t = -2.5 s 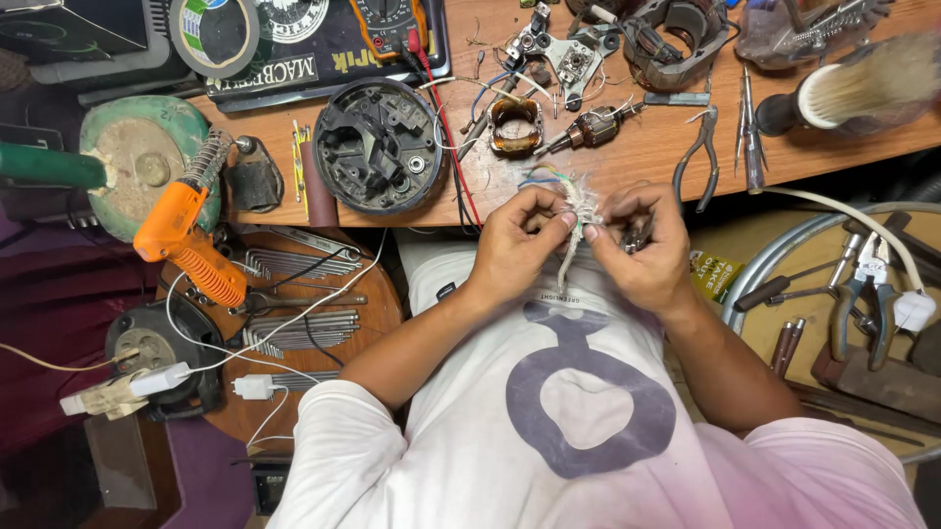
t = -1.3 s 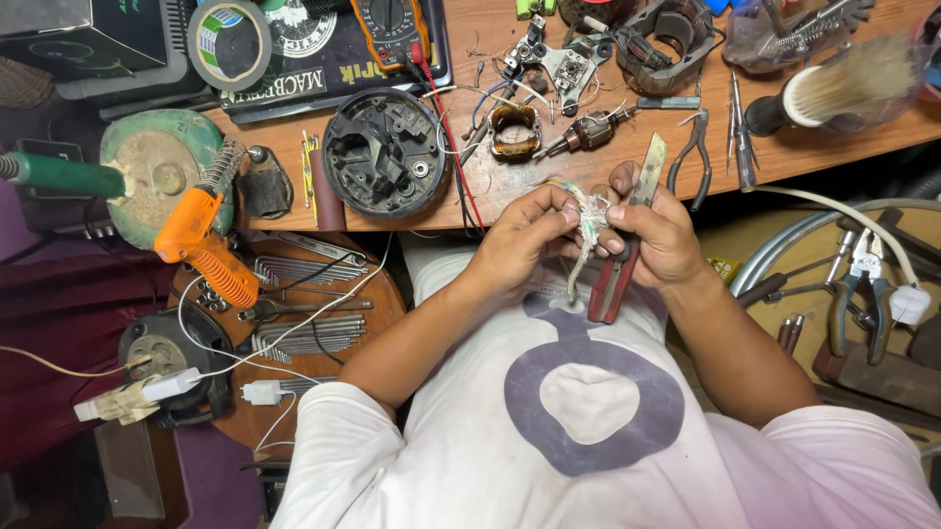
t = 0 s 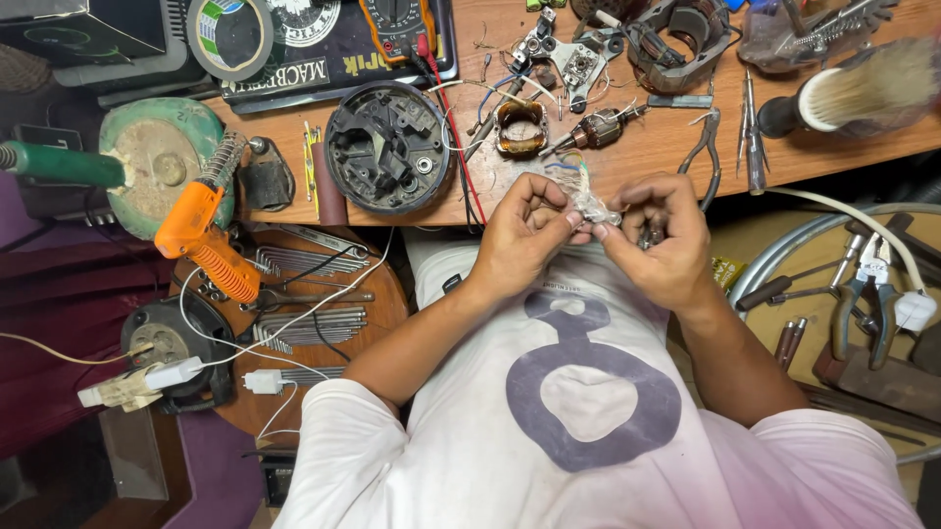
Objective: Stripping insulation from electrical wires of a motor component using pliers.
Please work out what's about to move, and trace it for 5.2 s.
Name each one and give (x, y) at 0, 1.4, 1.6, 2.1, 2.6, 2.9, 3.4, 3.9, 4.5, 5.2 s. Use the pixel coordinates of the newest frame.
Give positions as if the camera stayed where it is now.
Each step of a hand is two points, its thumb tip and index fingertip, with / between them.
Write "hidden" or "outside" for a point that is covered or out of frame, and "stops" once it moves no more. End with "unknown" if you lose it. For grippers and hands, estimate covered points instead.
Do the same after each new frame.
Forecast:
frayed white cable with colored wires: (585, 210) (563, 210) (578, 214) (605, 217) (587, 201) (596, 205) (587, 204) (587, 205) (593, 209) (601, 213)
red-handled utility knife: (647, 234) (647, 237) (631, 237) (647, 238) (653, 238) (641, 235) (642, 243) (648, 253) (636, 264) (638, 239)
left hand: (577, 216)/(566, 202) (545, 190)/(550, 191) (560, 200)/(561, 203) (572, 218)/(573, 219) (573, 214)/(571, 212) (585, 228)/(580, 220) (576, 219)/(574, 215) (567, 212)/(569, 201) (569, 215)/(585, 201) (571, 215)/(580, 206)
right hand: (600, 226)/(631, 199) (613, 229)/(634, 211) (585, 227)/(609, 205) (615, 225)/(638, 204) (607, 233)/(634, 207) (597, 221)/(621, 208) (599, 241)/(612, 220) (593, 260)/(602, 255) (587, 283)/(591, 266) (616, 210)/(611, 210)

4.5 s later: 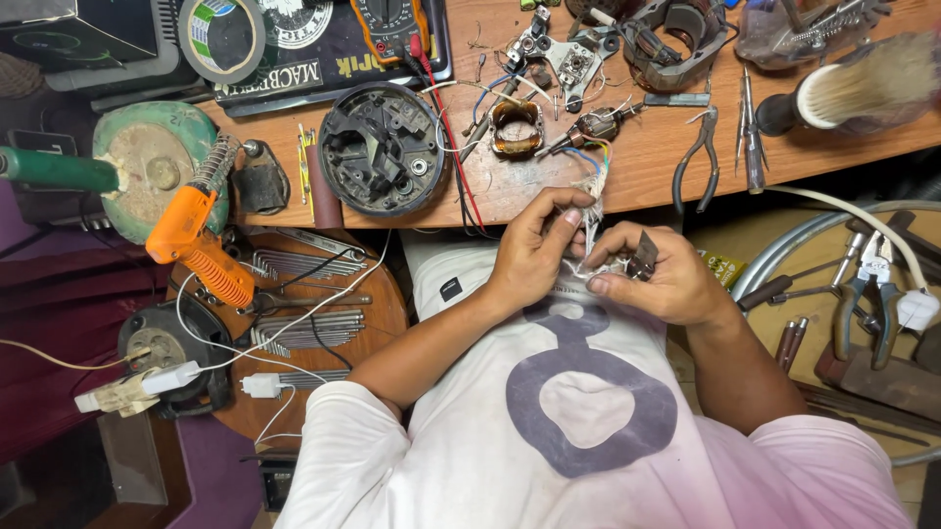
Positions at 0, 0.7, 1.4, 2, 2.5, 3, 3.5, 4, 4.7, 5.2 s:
frayed white cable with colored wires: (594, 209) (602, 213) (599, 205) (591, 209) (613, 214) (607, 214) (599, 205) (583, 199) (596, 206) (587, 210)
red-handled utility knife: (638, 263) (640, 238) (644, 227) (640, 241) (641, 241) (644, 238) (641, 235) (637, 247) (649, 239) (638, 252)
left hand: (570, 214)/(586, 201) (572, 215)/(581, 205) (588, 223)/(590, 214) (575, 215)/(580, 215) (566, 211)/(568, 212) (580, 220)/(584, 223) (584, 225)/(586, 216) (567, 208)/(572, 205) (578, 215)/(583, 212) (577, 219)/(585, 215)
right hand: (588, 283)/(592, 265) (617, 209)/(613, 209) (596, 218)/(604, 222) (592, 227)/(597, 216) (624, 206)/(625, 202) (622, 205)/(626, 211) (612, 214)/(609, 202) (594, 241)/(593, 226) (614, 229)/(614, 230) (591, 262)/(598, 256)

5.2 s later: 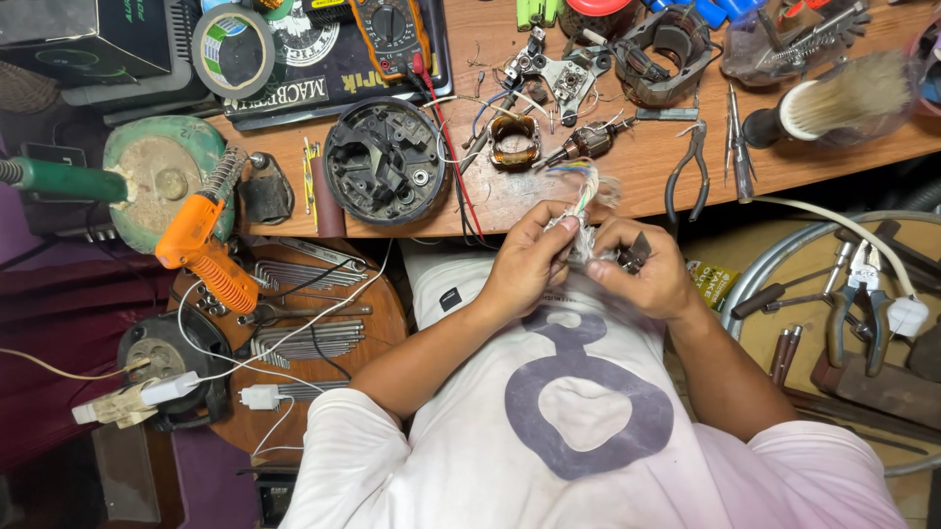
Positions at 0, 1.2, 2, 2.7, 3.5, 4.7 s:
frayed white cable with colored wires: (581, 215) (607, 202) (594, 210) (584, 193) (589, 191) (592, 190)
red-handled utility knife: (632, 256) (637, 224) (633, 231) (589, 236) (595, 224) (594, 226)
left hand: (571, 223)/(579, 219) (579, 229)/(588, 221) (588, 242)/(591, 231) (561, 225)/(569, 212) (572, 229)/(574, 218) (580, 233)/(584, 217)
right hand: (586, 265)/(592, 260) (591, 211)/(605, 219) (608, 200)/(603, 201) (589, 227)/(608, 210) (588, 223)/(591, 181) (594, 228)/(594, 206)

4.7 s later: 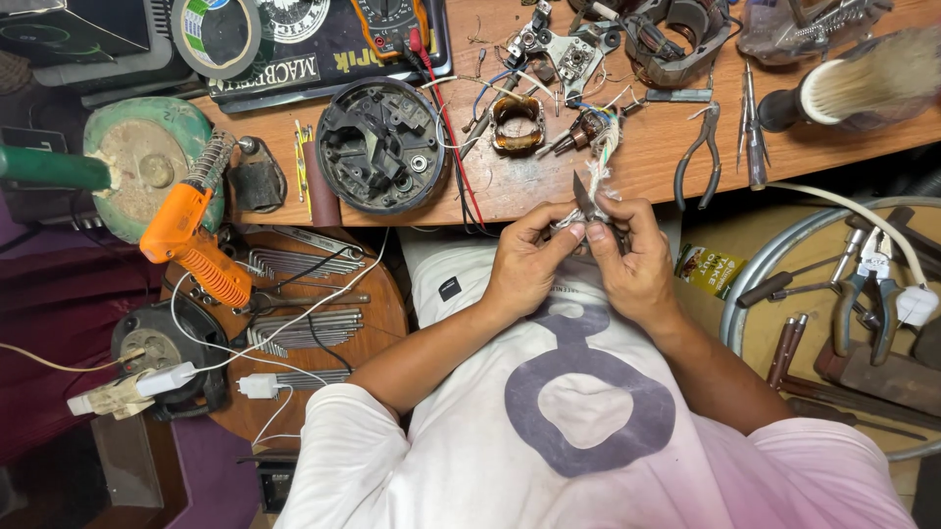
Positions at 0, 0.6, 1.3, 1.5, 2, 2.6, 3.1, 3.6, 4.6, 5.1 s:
frayed white cable with colored wires: (595, 184) (593, 194) (603, 194) (604, 194) (608, 188) (606, 197) (607, 190) (612, 204) (613, 192) (612, 201)
red-handled utility knife: (597, 220) (608, 239) (609, 227) (608, 225) (612, 217) (607, 222) (610, 221) (625, 242) (610, 214) (624, 233)
left hand: (583, 227)/(587, 211) (578, 225)/(582, 202) (588, 229)/(590, 198) (587, 232)/(586, 195) (599, 242)/(599, 208) (590, 236)/(594, 200) (596, 236)/(593, 193) (598, 239)/(598, 198) (601, 246)/(606, 213) (603, 245)/(605, 207)
right hand: (597, 223)/(597, 200) (616, 216)/(602, 205) (600, 227)/(605, 189) (601, 227)/(608, 194) (615, 223)/(616, 205) (606, 231)/(610, 199) (608, 224)/(610, 200) (633, 217)/(619, 204) (614, 219)/(619, 201) (627, 214)/(618, 203)

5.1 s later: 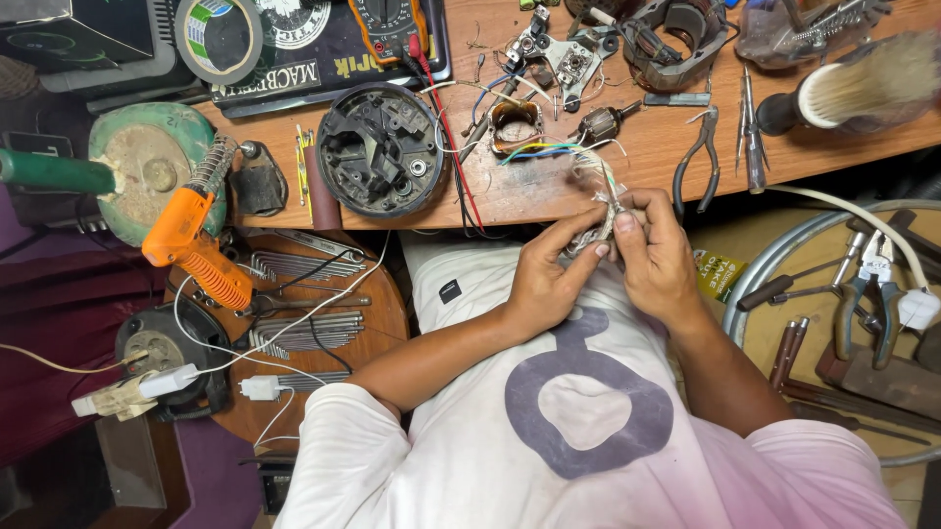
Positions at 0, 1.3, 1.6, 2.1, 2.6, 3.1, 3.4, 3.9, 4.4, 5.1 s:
frayed white cable with colored wires: (612, 203) (606, 200) (606, 215) (602, 204) (602, 209) (600, 210) (597, 225) (603, 206) (609, 210) (598, 193)
red-handled utility knife: (623, 235) (640, 223) (636, 224) (640, 235) (650, 231) (642, 227) (640, 228) (652, 230) (636, 238) (613, 236)
left hand: (602, 246)/(605, 209) (588, 229)/(591, 217) (587, 232)/(592, 226) (587, 230)/(590, 215) (583, 229)/(586, 211) (582, 217)/(586, 219) (586, 218)/(592, 224) (582, 228)/(586, 213) (601, 239)/(599, 227) (579, 226)/(579, 217)
right hand: (626, 215)/(617, 204) (611, 221)/(620, 220) (611, 233)/(610, 236) (602, 217)/(613, 204) (610, 231)/(618, 217) (604, 223)/(604, 226) (607, 229)/(605, 229) (609, 224)/(630, 200) (614, 223)/(619, 223) (610, 243)/(619, 201)

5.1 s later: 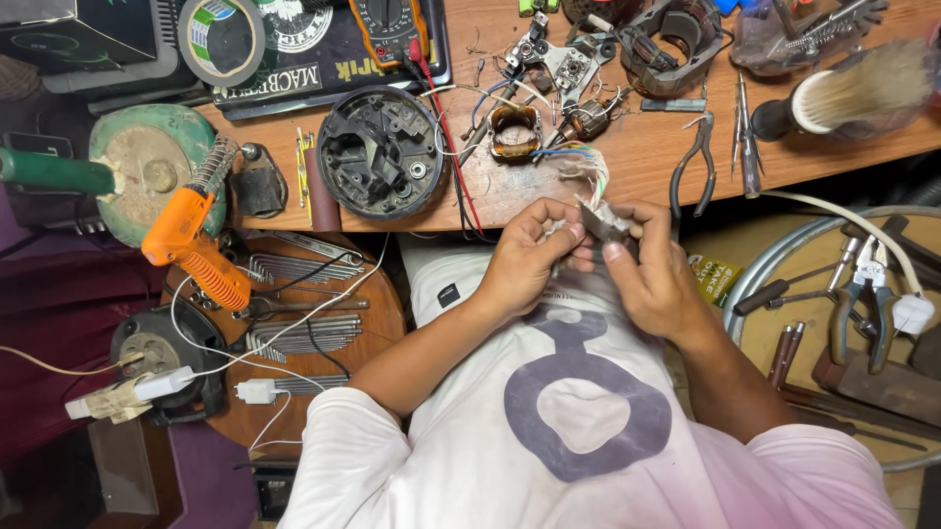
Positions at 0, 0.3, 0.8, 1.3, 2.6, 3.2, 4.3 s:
frayed white cable with colored wires: (598, 195) (598, 195) (602, 192) (601, 207) (595, 215) (586, 217) (582, 211)
red-handled utility knife: (613, 238) (604, 235) (611, 227) (636, 242) (633, 250) (639, 255) (644, 250)
left hand: (579, 227)/(579, 219) (579, 228)/(581, 218) (584, 227)/(583, 221) (583, 235)/(586, 225) (583, 220)/(589, 228) (573, 212)/(574, 217) (562, 203)/(562, 207)
right hand: (610, 245)/(619, 203) (602, 238)/(600, 209) (601, 230)/(606, 208) (624, 235)/(630, 208) (595, 238)/(599, 243) (596, 253)/(605, 248) (599, 257)/(602, 253)

